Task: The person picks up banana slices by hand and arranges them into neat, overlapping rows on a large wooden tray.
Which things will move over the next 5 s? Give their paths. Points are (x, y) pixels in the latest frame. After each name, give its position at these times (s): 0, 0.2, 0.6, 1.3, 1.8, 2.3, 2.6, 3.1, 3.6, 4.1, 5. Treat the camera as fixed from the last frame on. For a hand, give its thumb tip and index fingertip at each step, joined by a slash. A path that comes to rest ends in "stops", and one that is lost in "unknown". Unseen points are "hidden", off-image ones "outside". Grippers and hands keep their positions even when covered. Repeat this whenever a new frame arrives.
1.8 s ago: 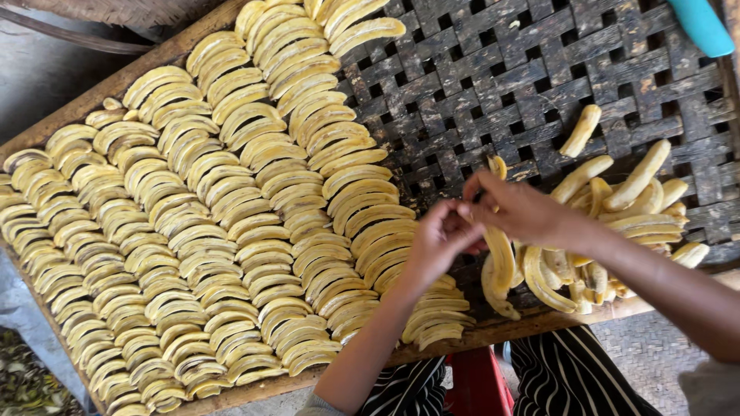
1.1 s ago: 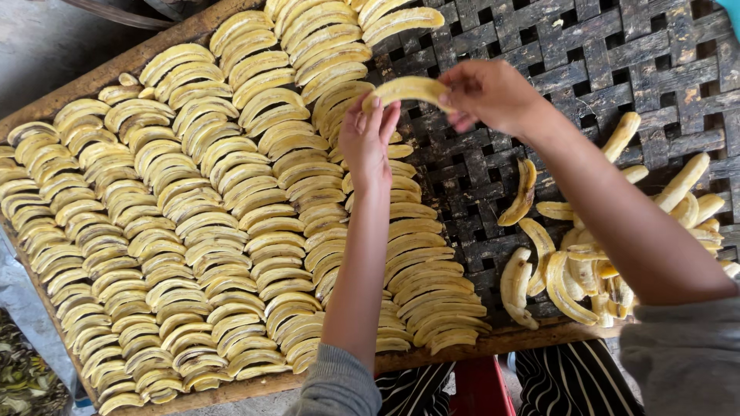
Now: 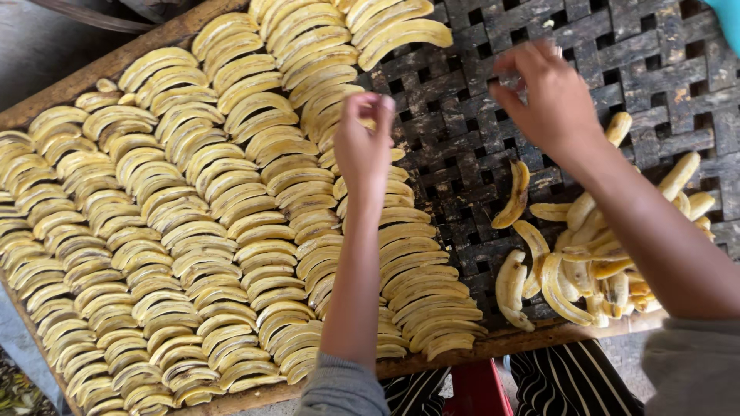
brown-spotted banana slice: (517, 194) (517, 194) (497, 192) (501, 148) (506, 157) stops
arched banana slice: (536, 248) (536, 248) (536, 248) (536, 248) (510, 254) (506, 259) (509, 230) (404, 92) (381, 84) (385, 80) (399, 67)
left hand: (395, 102)/(390, 108) (484, 219)/(471, 203) (482, 193)/(468, 170) (468, 162)/(467, 144) (497, 202)/(493, 181) (480, 240)/(474, 213) (483, 255)/(492, 222) (387, 117)/(383, 110) (364, 94)/(346, 77) (367, 97)/(346, 81) (432, 145)/(417, 133)
right hand: (500, 89)/(505, 74) (531, 199)/(539, 200) (494, 208)/(514, 193) (507, 151)/(499, 136) (506, 265)/(516, 243) (493, 247)/(513, 224) (510, 262)/(506, 221) (425, 108)/(420, 88) (405, 122)/(418, 85) (422, 98)/(423, 74) (493, 150)/(492, 153)

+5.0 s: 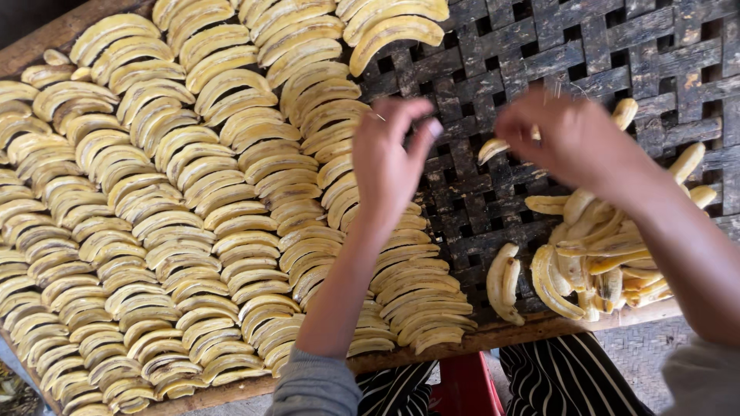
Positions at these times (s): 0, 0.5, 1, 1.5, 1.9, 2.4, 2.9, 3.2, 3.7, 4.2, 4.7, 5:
short pale banana slice: (510, 281) (512, 292) (530, 222) (667, 71) stops
thin curved banana slice: (545, 288) (545, 288) (545, 288) (556, 299) (496, 233) (403, 59) (407, 58) (409, 54) (408, 46) (437, 50) stops
slim yellow banana slice: hidden hidden hidden hidden hidden hidden hidden hidden hidden (671, 255) (678, 258) (538, 133)
left hand: (438, 123)/(423, 109) (480, 206)/(478, 186) (482, 257)/(479, 240) (511, 303)/(508, 272) (444, 179)/(435, 168) (382, 81)/(359, 59) (387, 71)/(371, 59) (389, 70)/(373, 65) (391, 63)/(373, 56) (490, 180)/(483, 166) (491, 226)/(487, 212) (416, 166)/(408, 155)
right hand: (506, 131)/(504, 134) (526, 275)/(494, 262) (567, 213)/(540, 206) (548, 287)/(537, 252) (505, 228)/(503, 225) (438, 53)/(439, 43) (434, 75)/(442, 47) (439, 70)/(443, 61) (443, 54)/(447, 50) (658, 213)/(649, 199) (690, 269)/(686, 239) (580, 133)/(566, 123)

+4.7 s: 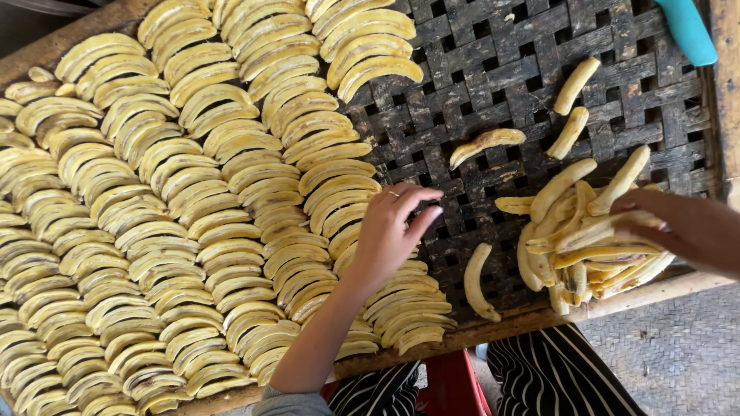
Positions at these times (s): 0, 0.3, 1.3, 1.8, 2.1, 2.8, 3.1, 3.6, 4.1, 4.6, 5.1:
brown-spotted banana slice: (487, 140) (487, 140) (487, 140) (478, 137) (481, 127) (381, 97) (385, 91) (383, 159) stops
pale crescent banana slice: (473, 282) (473, 282) (473, 282) (473, 282) (473, 282) (473, 282) (473, 282) (473, 282) (473, 282) (503, 232) (501, 238)
slim yellow banana slice: (601, 229) (469, 123) (365, 82) (377, 85) stops
left hand: (438, 210)/(434, 198) (366, 160)/(359, 150) (362, 113)/(346, 103) (372, 165)/(362, 153) (462, 145)/(443, 118) (352, 110)/(345, 111) (349, 112)/(341, 103) (453, 208)/(440, 188) outside (571, 405)/(559, 339) (196, 395)/(209, 379)
right hand: (611, 237)/(607, 212) (503, 120)/(493, 113) (420, 79)/(426, 62) (472, 150)/(469, 122) (476, 130)/(482, 107) (407, 91)/(416, 76) (435, 74)/(435, 69) (614, 179)/(613, 163) (603, 376)/(599, 340) (491, 239)/(528, 221) (484, 243)/(532, 196)

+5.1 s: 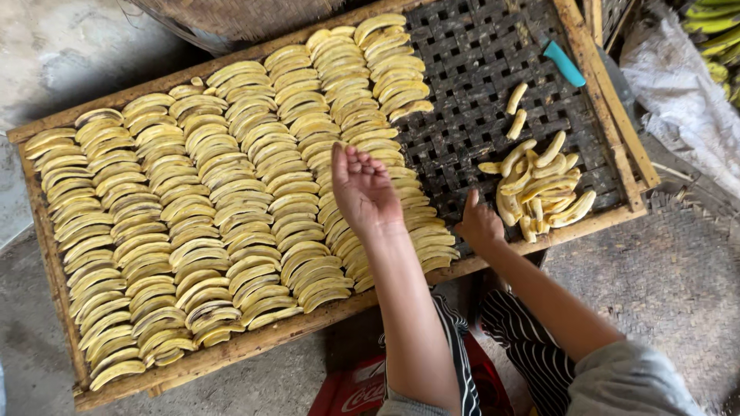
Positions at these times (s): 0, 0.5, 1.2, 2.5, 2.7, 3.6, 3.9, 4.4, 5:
short pale banana slice: (516, 97) (516, 97) (516, 97) (516, 97) (516, 97) (516, 97) (516, 97) (516, 97) (489, 110)
pale crescent banana slice: (465, 220) (464, 195) (543, 153) (573, 153) (548, 139) stops
short stubby banana slice: (517, 124) (517, 124) (517, 124) (517, 124) (496, 131) (459, 226) (452, 222) (444, 212) (436, 189)
left hand: (335, 149)/(340, 145) (328, 155)/(335, 160) (381, 150)/(386, 152) (399, 152)/(404, 154) (385, 155)/(389, 155) (369, 164)/(372, 161) (371, 165)/(375, 162) stops
right hand: (456, 229)/(476, 189) (459, 210)/(477, 178) (546, 164)/(536, 173) (524, 139)/(551, 128) (496, 135)/(516, 132) (469, 256)/(460, 244) (465, 253)/(464, 247) (463, 243)/(459, 240) (485, 122)/(514, 95)

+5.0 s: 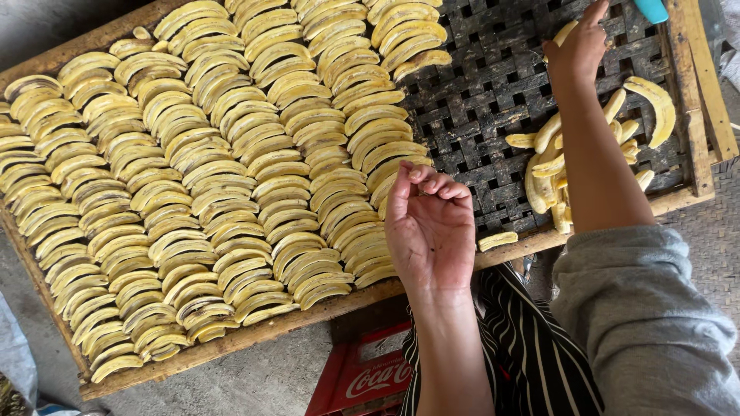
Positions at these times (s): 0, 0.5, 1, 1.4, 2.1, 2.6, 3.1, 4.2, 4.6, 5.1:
short pale banana slice: (563, 34) (559, 39) (488, 237) (490, 235) (483, 243) stops
curved yellow banana slice: (567, 167) (567, 167) (567, 167) (567, 167) (567, 145) (481, 225) (472, 192) (423, 87) stops
left hand: (399, 175)/(404, 173) (403, 179)/(409, 177) (401, 183)/(407, 180) (403, 183)/(408, 180) (392, 187)/(396, 183) (393, 190)/(396, 185) (365, 210)/(370, 208) (351, 216)/(358, 214) (353, 215)/(359, 213) (357, 213)/(362, 213)
right hand: (550, 47)/(605, 5) (553, 55)/(569, 41) (504, 233)/(479, 227) (497, 237)/(492, 222) (553, 156)/(577, 130) (482, 222)/(476, 220) (474, 184)/(468, 181) (443, 95)/(456, 76) (407, 120)/(405, 108) (524, 124)/(553, 112)

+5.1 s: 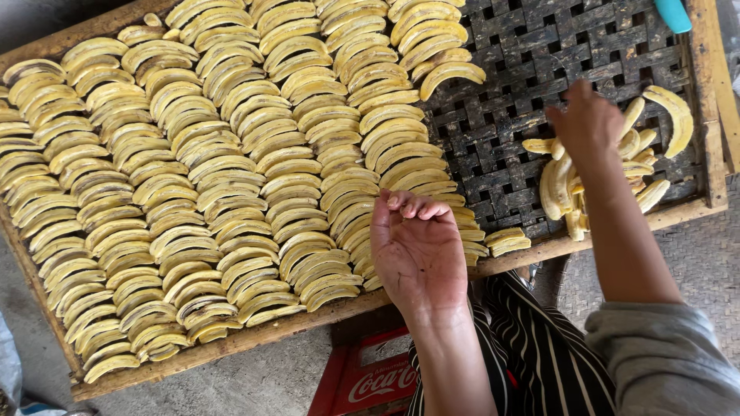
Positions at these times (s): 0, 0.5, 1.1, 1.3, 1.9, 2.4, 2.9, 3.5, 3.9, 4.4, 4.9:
long slightly bent banana slice: (560, 148) (568, 135) (450, 111) (444, 98) (443, 95) (445, 113) (594, 84) stops
long pale banana slice: (631, 114) (631, 114) (631, 114) (631, 114) (631, 114) (631, 114) (616, 127) (496, 96) (451, 93) stops
right hand: (539, 113)/(570, 101) (542, 143)/(593, 99) (450, 104)/(446, 101) (444, 102)/(449, 85) (439, 112)/(452, 108) (450, 126)/(460, 103) (603, 122)/(657, 99) (485, 97)/(487, 93) (453, 105)/(454, 103) (449, 105)/(455, 96) (456, 98)/(465, 87)

